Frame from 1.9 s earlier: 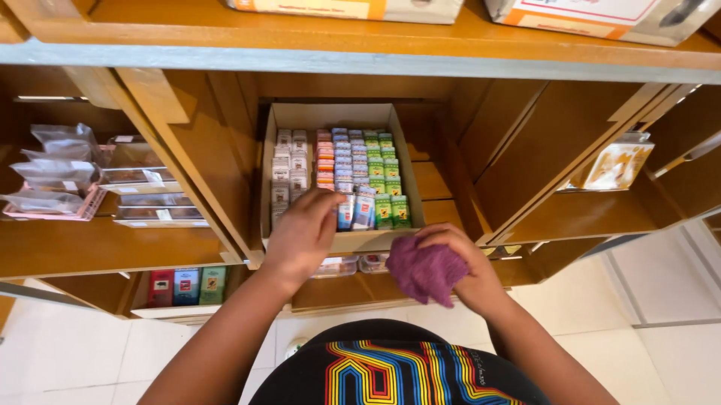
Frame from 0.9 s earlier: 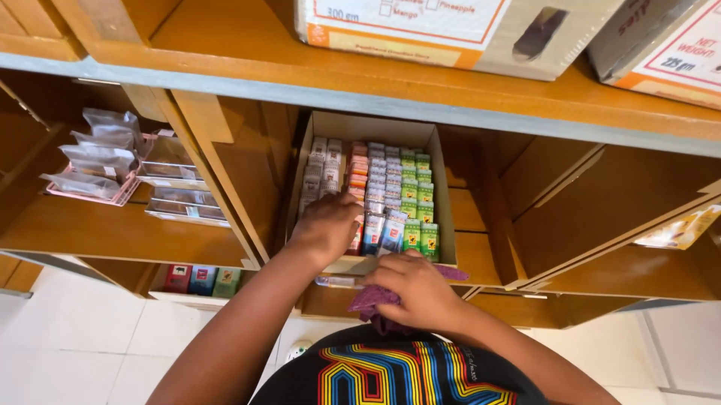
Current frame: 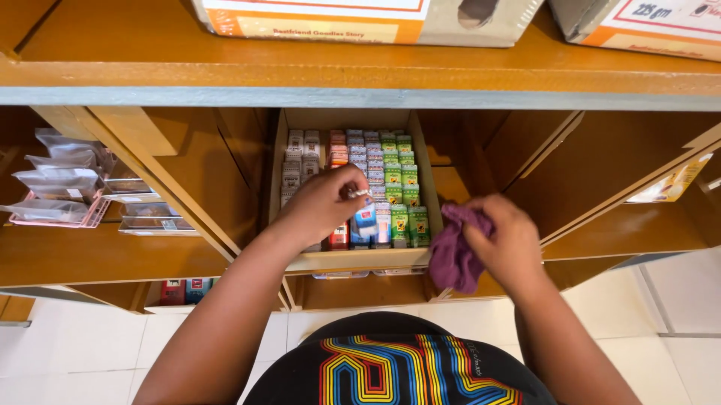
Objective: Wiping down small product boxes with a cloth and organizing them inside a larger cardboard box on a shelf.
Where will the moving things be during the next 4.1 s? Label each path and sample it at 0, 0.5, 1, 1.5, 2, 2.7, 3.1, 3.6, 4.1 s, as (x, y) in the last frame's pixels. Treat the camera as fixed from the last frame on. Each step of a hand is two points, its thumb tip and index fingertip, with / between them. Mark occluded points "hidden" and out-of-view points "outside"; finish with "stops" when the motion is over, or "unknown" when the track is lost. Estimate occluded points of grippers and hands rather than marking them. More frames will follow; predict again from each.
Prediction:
purple cloth: (456, 250) (444, 187) stops
small blue and white product box: (365, 216) (371, 154) hidden hidden hidden hidden hidden hidden hidden
left hand: (370, 203)/(363, 195) (372, 136)/(369, 124) (352, 117)/(349, 100) (341, 101)/(336, 82) (286, 122)/(283, 105) (283, 127)/(282, 112) (328, 127)/(326, 111) (354, 115)/(352, 99) (346, 218)/(340, 212)
right hand: (470, 226)/(467, 209) (387, 160)/(388, 128) (392, 86)/(399, 69) (378, 93)/(384, 77) (409, 126)/(413, 111) (408, 157)/(410, 144) (387, 145)/(388, 134) (379, 132)/(381, 121) (378, 220)/(384, 210)

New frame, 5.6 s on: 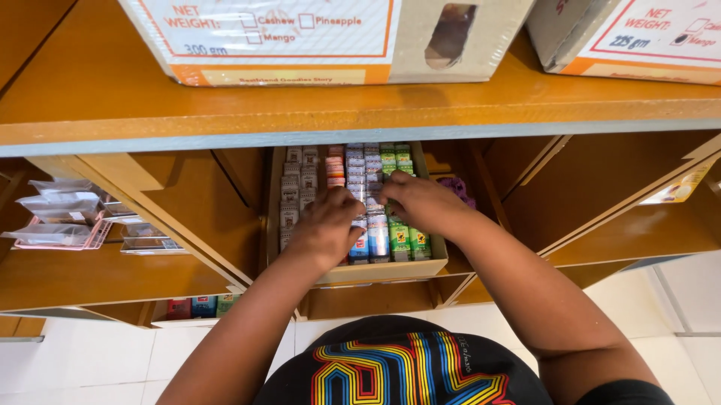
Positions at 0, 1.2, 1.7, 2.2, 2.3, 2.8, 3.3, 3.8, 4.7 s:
left hand: (360, 234)/(359, 213) (353, 237)/(377, 215) (352, 238)/(378, 217) (363, 236)/(348, 211) (363, 234)/(350, 210) (344, 225)/(341, 214) (350, 225)/(341, 216) (364, 228)/(363, 215) (355, 236)/(349, 214)
right hand: (392, 215)/(382, 204) (393, 228)/(380, 210) (390, 216)/(377, 203) (384, 216)/(372, 199) (384, 217)/(372, 202) (392, 202)/(390, 192) (385, 208)/(382, 197) (384, 210)/(382, 198) (384, 232)/(386, 207)

